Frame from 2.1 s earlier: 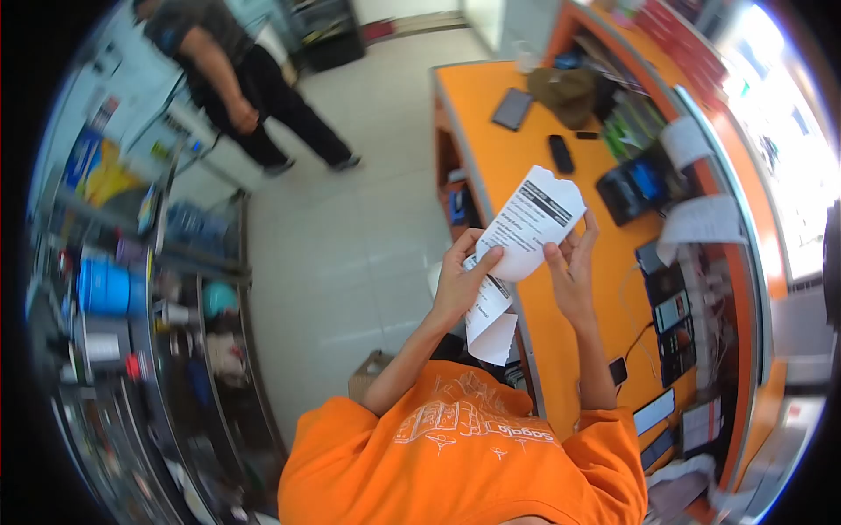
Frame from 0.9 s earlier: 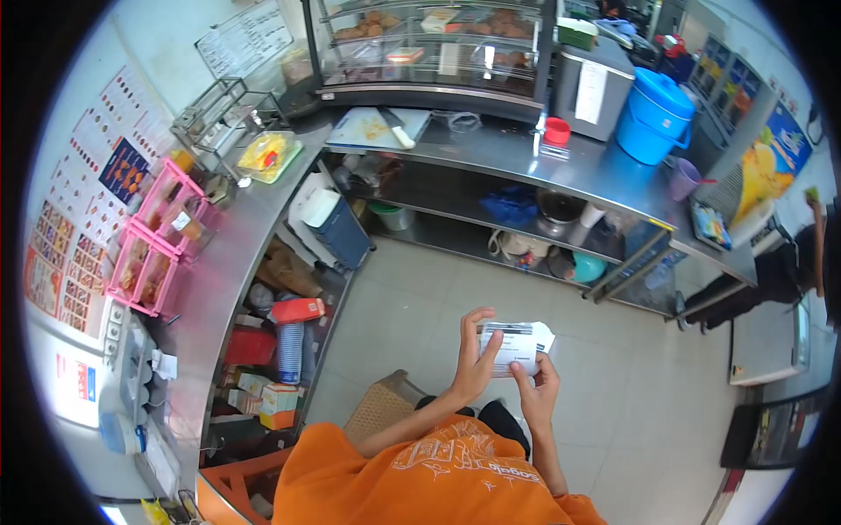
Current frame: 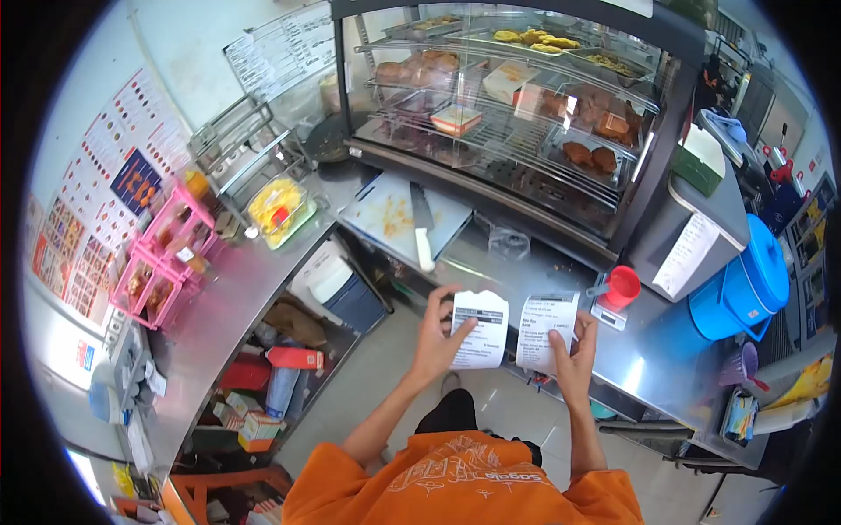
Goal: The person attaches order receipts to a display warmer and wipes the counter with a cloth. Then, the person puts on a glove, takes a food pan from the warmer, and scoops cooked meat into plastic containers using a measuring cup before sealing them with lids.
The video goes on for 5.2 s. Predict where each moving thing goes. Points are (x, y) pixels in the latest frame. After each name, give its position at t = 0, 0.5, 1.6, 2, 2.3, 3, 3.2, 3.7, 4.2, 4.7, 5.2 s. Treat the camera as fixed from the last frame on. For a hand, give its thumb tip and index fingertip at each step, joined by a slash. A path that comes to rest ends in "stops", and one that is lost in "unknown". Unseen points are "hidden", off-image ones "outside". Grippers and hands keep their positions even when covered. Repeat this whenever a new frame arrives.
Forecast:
short white order receipt: (478, 329) (456, 34) hidden hidden hidden hidden hidden hidden hidden hidden hidden
long white order receipt: (547, 332) (515, 12) (532, 5) (532, 3) (532, 1) hidden hidden hidden hidden hidden hidden
thin metal utensil: hidden hidden hidden (204, 286) (204, 286) (204, 286) (204, 286) (204, 286) (204, 289) (143, 327) (119, 371)
left hand: (474, 320)/(459, 289) (454, 23)/(457, 16) outside outside outside (351, 362)/(342, 352) (351, 498)/(345, 509) (348, 471)/(353, 470) (320, 497)/(327, 495) (257, 485)/(264, 485) (235, 498)/(237, 496)
right hand: (554, 332)/(572, 311) (528, 13)/outside outside outside outside outside outside (179, 231)/(174, 226) (219, 288)/(213, 273) (153, 329)/(155, 329) (115, 365)/(115, 364)

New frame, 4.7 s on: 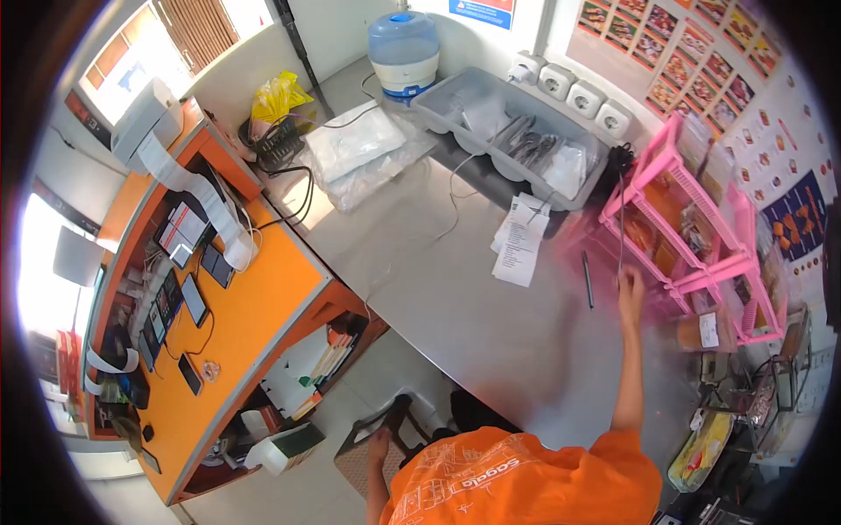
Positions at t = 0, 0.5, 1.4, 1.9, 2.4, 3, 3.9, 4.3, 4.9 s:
thin metal utensil: (622, 236) (505, 122) hidden hidden hidden hidden hidden hidden hidden
small translucent plastic packet: (484, 115) (484, 115) (489, 79) (455, 75) (463, 87) stops
left hand: (387, 430)/(389, 429) (355, 408)/(357, 406) (329, 237)/(332, 235) (329, 234)/(332, 233) (330, 237)/(335, 235) (557, 409)/(564, 410) (627, 515)/(625, 513) outside outside
right hand: (621, 272)/(620, 270) (516, 115)/(518, 113) (467, 89)/(471, 83) (434, 95)/(437, 85) (497, 232)/(501, 225) (559, 469)/(565, 466) outside outside outside

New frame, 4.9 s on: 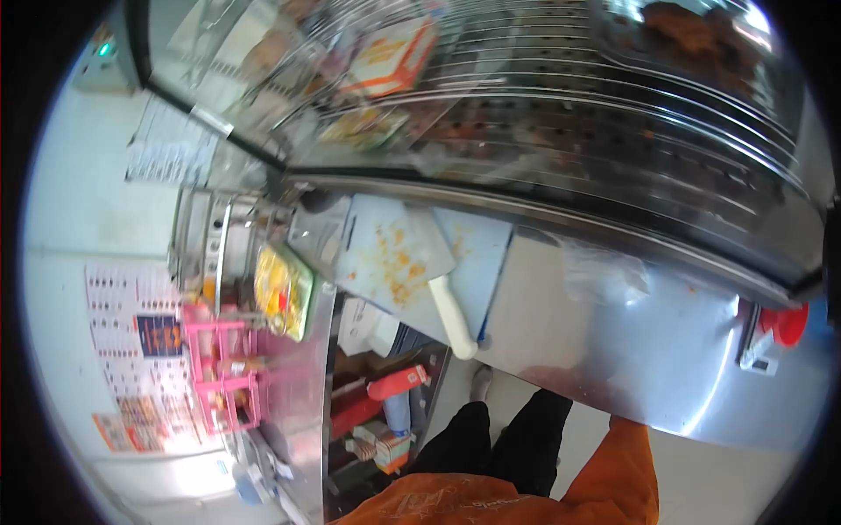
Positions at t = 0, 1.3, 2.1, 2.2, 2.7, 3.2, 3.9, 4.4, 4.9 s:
blue cloth: hidden (251, 454) (278, 387) (304, 369) (276, 410) (286, 299) (319, 229) (297, 305) (358, 435)
left hand: (413, 465)/(413, 466) (301, 465)/(295, 464) (300, 463)/(298, 463) (300, 463)/(298, 463) (303, 463)/(301, 463) (299, 443)/(294, 443) (285, 337)/(275, 333) stops
right hand: (640, 339)/(656, 331) (301, 455)/(284, 447) (300, 372)/(288, 364) (317, 362)/(303, 353) (313, 395)/(299, 389) (294, 290)/(283, 276) (332, 210)/(327, 194) (325, 282)/(326, 271) (395, 411)/(410, 395)

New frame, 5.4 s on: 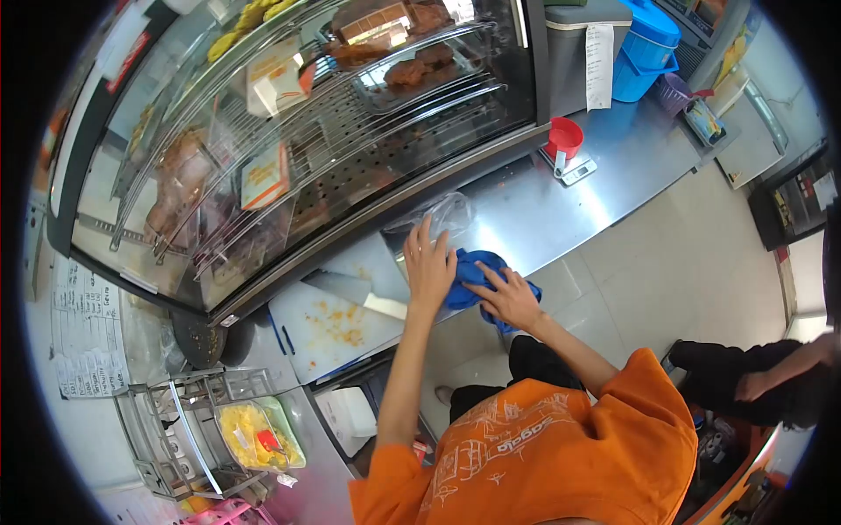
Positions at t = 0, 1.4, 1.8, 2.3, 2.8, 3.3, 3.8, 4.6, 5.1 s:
blue cloth: (484, 283) (555, 245) (643, 214) (603, 187) (597, 154) (688, 177) (635, 151) (648, 171) (630, 196)
clear plastic glove: (444, 214) (456, 239) (472, 231) (506, 186) stops
left hand: (452, 249)/(446, 233) (468, 256)/(468, 245) (499, 253)/(496, 243) (581, 211)/(568, 190) (576, 191)/(572, 176) (572, 197)/(570, 179) (568, 168)/(542, 164) (564, 178)/(546, 174) (580, 181)/(561, 166)
right hand: (483, 304)/(468, 284) (560, 236)/(558, 216) (650, 204)/(655, 186) (613, 168)/(612, 149) (605, 130)/(600, 116) (694, 154)/(698, 149) (644, 132)/(640, 111) (642, 144)/(633, 145) (642, 185)/(633, 168)

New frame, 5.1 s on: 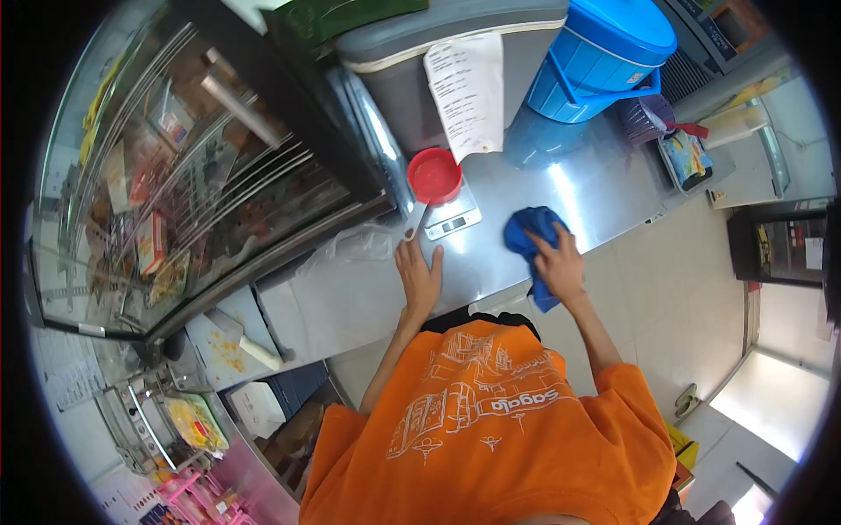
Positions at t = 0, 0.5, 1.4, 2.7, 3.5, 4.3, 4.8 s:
blue cloth: (536, 249) (569, 233) (319, 274) (418, 326) (416, 268) stops
left hand: (442, 251)/(419, 230) (413, 378)/(409, 365) (412, 430)/(414, 428) (419, 423)/(425, 420) (416, 412)/(421, 412) (263, 410)/(271, 419) (202, 377)/(217, 370)
right hand: (541, 255)/(532, 233) (561, 240)/(568, 222) (277, 292)/(271, 265) (400, 351)/(388, 347) (487, 337)/(481, 331) (132, 358)/(134, 346) unknown

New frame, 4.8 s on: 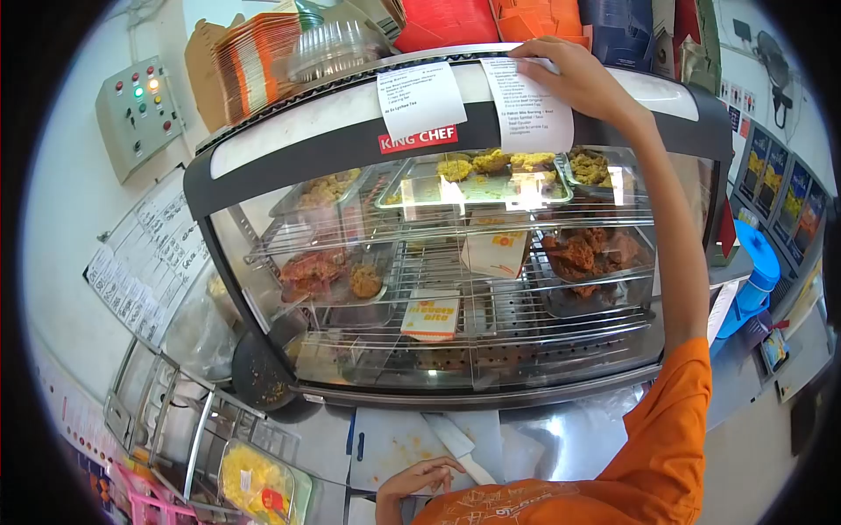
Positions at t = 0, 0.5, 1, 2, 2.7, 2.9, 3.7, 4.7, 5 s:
long white order receipt: (528, 105) (516, 110) (509, 111) (510, 105) hidden hidden hidden hidden hidden
left hand: (448, 469)/(462, 470) (462, 439)/(476, 440) (468, 436)/(481, 437) (434, 434)/(449, 429) outside outside outside outside outside
right hand: (525, 66)/(518, 53) (500, 90)/(501, 55) (498, 143)/(502, 55) (500, 92)/(504, 33) outside outside (371, 452)/(361, 431) (366, 445)/(351, 422) (369, 445)/(354, 423)

